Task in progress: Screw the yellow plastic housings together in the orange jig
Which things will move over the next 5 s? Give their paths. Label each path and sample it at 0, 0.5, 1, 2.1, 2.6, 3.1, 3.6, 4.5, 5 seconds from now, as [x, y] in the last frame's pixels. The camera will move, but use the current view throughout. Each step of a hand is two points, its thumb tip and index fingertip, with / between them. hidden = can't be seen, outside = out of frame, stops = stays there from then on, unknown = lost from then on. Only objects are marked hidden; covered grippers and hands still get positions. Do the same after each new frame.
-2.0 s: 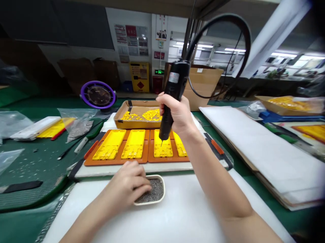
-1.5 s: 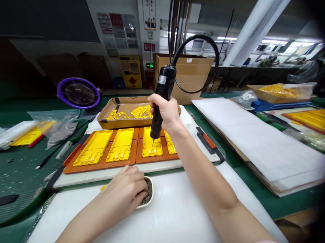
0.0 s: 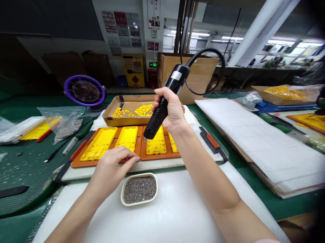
black electric screwdriver: [165, 103] [162, 104] [169, 98] [152, 101] [160, 100] [160, 106] [163, 104] [204, 101] [194, 103]
left hand: [139, 158]/[137, 162] [139, 156]/[138, 160] [141, 158]/[140, 162] [140, 158]/[140, 158] [141, 159]/[142, 160] [138, 156]/[136, 156] [137, 154]/[134, 154] [146, 164]/[141, 162] [147, 165]/[143, 163]
right hand: [157, 90]/[161, 97] [154, 86]/[157, 95] [157, 94]/[162, 100] [140, 106]/[146, 110] [147, 97]/[153, 104] [153, 91]/[158, 97] [156, 85]/[159, 96] [193, 95]/[196, 99] [182, 103]/[185, 105]

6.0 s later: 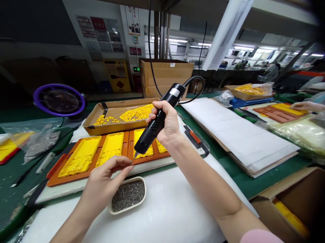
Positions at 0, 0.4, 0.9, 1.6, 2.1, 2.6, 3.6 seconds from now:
black electric screwdriver: [159, 119] [158, 120] [183, 102] [174, 105] [165, 105] [165, 106] [185, 124]
left hand: [132, 169]/[129, 165] [131, 167]/[128, 164] [134, 169]/[133, 167] [135, 171]/[135, 170] [136, 171]/[136, 171] [135, 171]/[135, 171] [136, 172]/[134, 173]
right hand: [156, 102]/[159, 107] [154, 103]/[157, 108] [173, 96]/[176, 101] [164, 103]/[167, 106] [155, 108]/[158, 110] [155, 109]/[157, 110] [185, 111]/[183, 112]

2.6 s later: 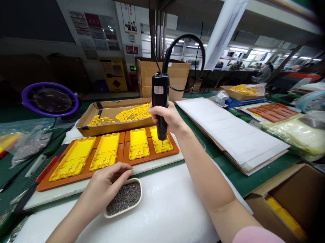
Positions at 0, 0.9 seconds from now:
black electric screwdriver: [161, 107] [181, 124]
right hand: [151, 109]/[153, 111] [182, 111]/[179, 112]

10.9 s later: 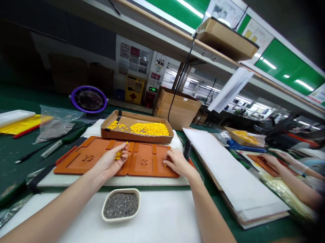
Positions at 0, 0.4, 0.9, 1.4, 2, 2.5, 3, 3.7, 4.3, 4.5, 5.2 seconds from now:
handful of yellow plastic buttons: [119, 155] [123, 158] [121, 157] [120, 156] [122, 156] [127, 161] [127, 162] [127, 162] [102, 147] [104, 148] [112, 152]
left hand: [125, 146]/[125, 145] [132, 150]/[132, 150] [129, 149]/[130, 146] [125, 147]/[126, 144] [124, 145]/[130, 145] [131, 151]/[133, 150] [132, 154]/[136, 153] [136, 154]/[137, 153] [105, 140]/[108, 135] unknown
right hand: [165, 161]/[167, 161] [143, 151]/[145, 144] [144, 150]/[145, 152] [146, 158]/[147, 157] [144, 162]/[144, 159] [134, 161]/[133, 158] [134, 161]/[136, 158] [139, 154]/[138, 154] [141, 151]/[141, 153] [122, 158]/[125, 160] [119, 148]/[117, 146]

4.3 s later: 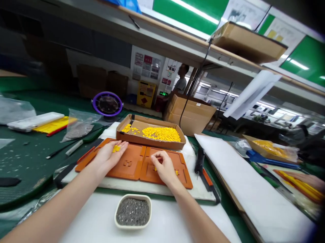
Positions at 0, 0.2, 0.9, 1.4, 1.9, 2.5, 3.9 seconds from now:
handful of yellow plastic buttons: [116, 148] [118, 150] [126, 154] [127, 155] [129, 156] [127, 153] hidden
right hand: [153, 156]/[153, 158] [135, 162]/[137, 164] [132, 152]/[131, 149] [133, 153]/[131, 149] [133, 151]/[136, 150] [136, 146]/[137, 146] [115, 149]/[115, 143]

